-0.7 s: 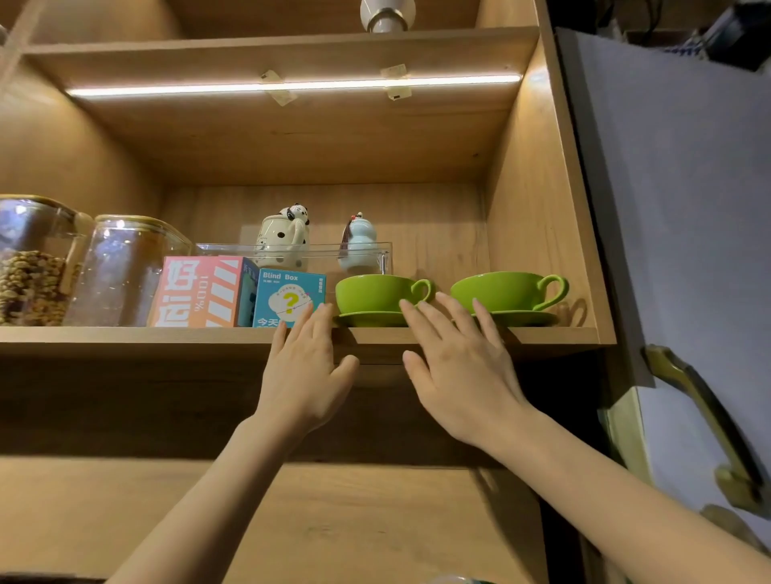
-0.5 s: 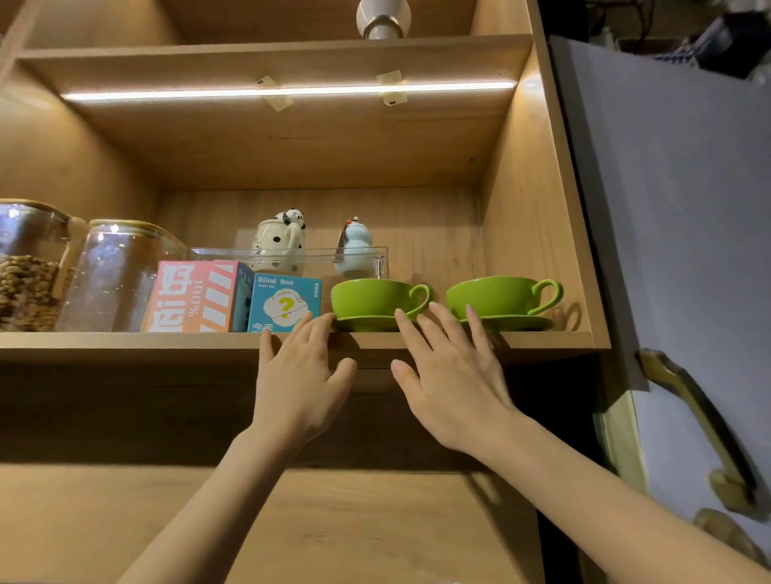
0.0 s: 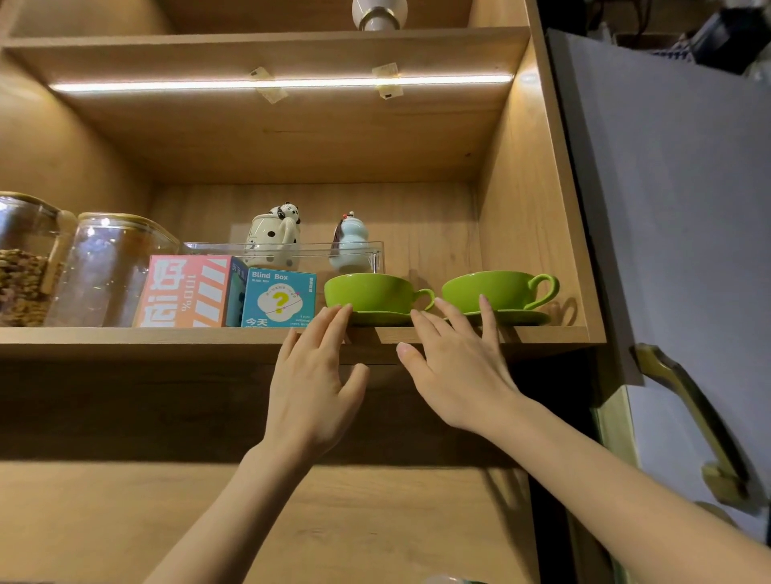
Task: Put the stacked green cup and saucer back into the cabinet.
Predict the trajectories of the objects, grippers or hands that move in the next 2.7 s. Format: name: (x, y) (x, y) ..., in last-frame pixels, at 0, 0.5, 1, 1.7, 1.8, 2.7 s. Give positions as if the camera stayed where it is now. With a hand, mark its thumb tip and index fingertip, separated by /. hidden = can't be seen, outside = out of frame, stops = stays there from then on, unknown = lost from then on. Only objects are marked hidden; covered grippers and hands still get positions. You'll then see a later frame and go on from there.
left hand: (366, 355)/(352, 293) (435, 372)/(411, 288) (498, 342)/(468, 288) (500, 352)/(502, 285) (502, 352)/(502, 286) (398, 356)/(351, 284)
right hand: (399, 333)/(408, 299) (467, 347)/(466, 295) (513, 358)/(520, 289) (528, 348)/(528, 295) (527, 348)/(527, 295) (453, 359)/(442, 296)

